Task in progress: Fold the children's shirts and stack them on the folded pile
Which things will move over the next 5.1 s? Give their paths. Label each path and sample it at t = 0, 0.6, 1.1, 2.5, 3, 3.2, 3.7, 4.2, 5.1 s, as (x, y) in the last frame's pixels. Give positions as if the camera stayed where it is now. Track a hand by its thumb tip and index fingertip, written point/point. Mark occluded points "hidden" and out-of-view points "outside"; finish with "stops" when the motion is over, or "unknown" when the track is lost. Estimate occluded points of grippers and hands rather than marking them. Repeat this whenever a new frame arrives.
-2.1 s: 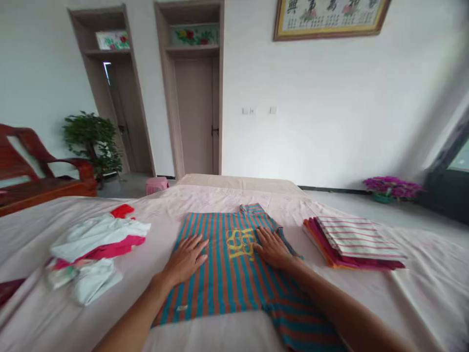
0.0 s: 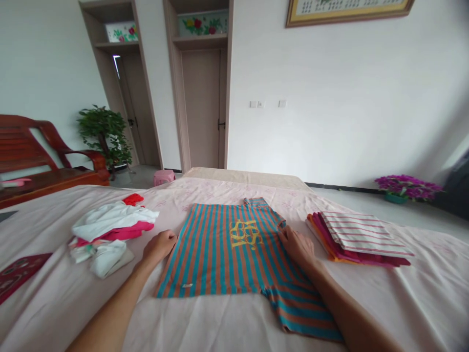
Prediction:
teal and orange striped T-shirt: (229, 248) (230, 248) (232, 249) (235, 250) (237, 251) stops
left hand: (177, 236)/(176, 243) (179, 233)/(175, 244) (181, 239)/(176, 245) (206, 278)/(211, 277) (192, 299)/(199, 296) (185, 292)/(193, 299) (224, 269)/(229, 252) (186, 307)/(200, 276) (168, 275)/(171, 275)
right hand: (281, 232)/(285, 238) (289, 230)/(289, 236) (290, 232)/(291, 237) (273, 269)/(261, 258) (310, 335)/(287, 309) (318, 332)/(297, 329) (265, 265)/(257, 244) (306, 282)/(297, 259) (331, 301)/(311, 293)

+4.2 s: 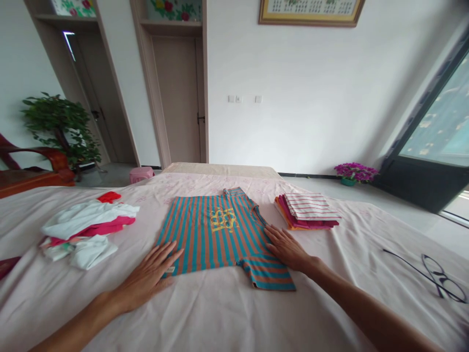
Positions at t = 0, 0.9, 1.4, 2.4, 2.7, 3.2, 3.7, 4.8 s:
teal and orange striped T-shirt: (215, 233) (215, 229) (213, 218) (214, 223) stops
left hand: (171, 278)/(182, 253) (153, 255)/(156, 256) (164, 222)/(166, 223) (157, 246)/(164, 232) (174, 233)/(179, 227) (192, 249)/(194, 234) (177, 244)/(175, 230) (192, 245)/(195, 230)
right hand: (268, 245)/(263, 231) (282, 252)/(269, 250) (253, 199)/(250, 198) (277, 235)/(276, 236) (262, 220)/(258, 218) (249, 230)/(249, 219) (259, 226)/(257, 220) (249, 227)/(250, 216)

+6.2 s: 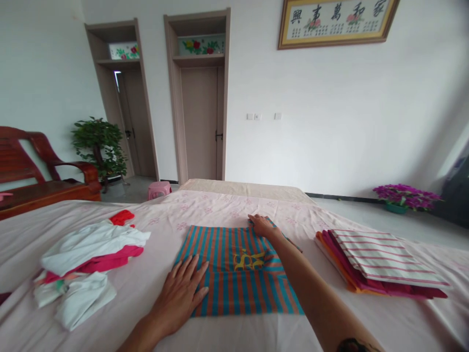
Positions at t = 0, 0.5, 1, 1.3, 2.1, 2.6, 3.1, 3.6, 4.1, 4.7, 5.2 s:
teal and orange striped T-shirt: (237, 267) (238, 268) (240, 279) (239, 278) (234, 279) (235, 281) (238, 283) (244, 285) (245, 281) (241, 282) (241, 282)
right hand: (252, 225)/(248, 217) (267, 228)/(264, 227) (298, 277)/(282, 269) (298, 274)/(282, 266) (303, 280)/(289, 273) (297, 285)/(290, 286) (310, 294)/(303, 290) (314, 275)/(319, 287) (298, 249)/(295, 240) (276, 285)/(269, 260) (275, 289)/(269, 264)

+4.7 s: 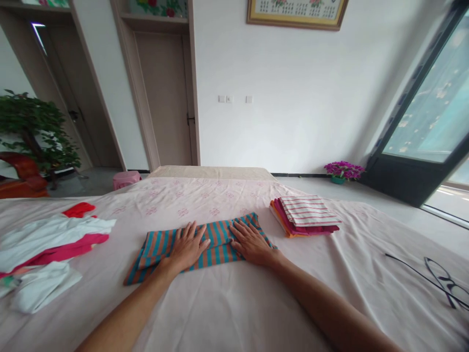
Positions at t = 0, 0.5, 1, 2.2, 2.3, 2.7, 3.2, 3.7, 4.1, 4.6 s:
teal and orange striped T-shirt: (213, 244) (213, 244) (213, 244) (206, 243) stops
left hand: (208, 241)/(205, 226) (163, 247)/(162, 234) unknown
right hand: (234, 241)/(230, 225) (233, 244)/(230, 228) (234, 243)/(230, 228) (144, 262)/(145, 258) (147, 256)/(147, 256) (146, 246)/(145, 247) (144, 268)/(141, 268) (236, 220)/(236, 214) (255, 218)/(256, 218) (246, 219)/(251, 211)

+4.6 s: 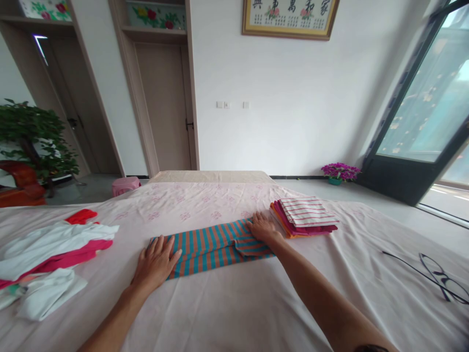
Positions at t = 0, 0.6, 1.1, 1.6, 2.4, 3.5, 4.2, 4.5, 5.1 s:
left hand: (177, 253)/(172, 238) (168, 249)/(164, 238) (152, 256)/(142, 252) (135, 264)/(132, 259) (147, 285)/(153, 282) (177, 244)/(172, 233) (152, 255)/(143, 269) (145, 256)/(139, 268) (184, 244)/(178, 234)
right hand: (247, 222)/(252, 214) (233, 245)/(229, 230) stops

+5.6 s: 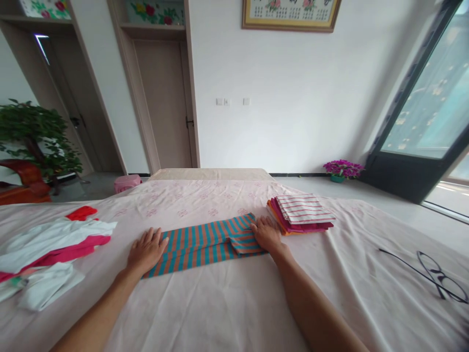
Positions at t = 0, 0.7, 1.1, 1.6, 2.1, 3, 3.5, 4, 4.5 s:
teal and orange striped T-shirt: (207, 243) (207, 243) (213, 242) (220, 241) (225, 240) (221, 240) (209, 242) (190, 247) (188, 249)
left hand: (165, 240)/(160, 230) (147, 247)/(135, 249) unknown
right hand: (253, 224)/(257, 218) (238, 234)/(239, 222) (238, 234)/(239, 222) (238, 233)/(239, 223) (238, 233)/(239, 223) (242, 228)/(239, 224) (261, 221)/(258, 223) (247, 232)/(244, 230) (231, 239)/(236, 247)

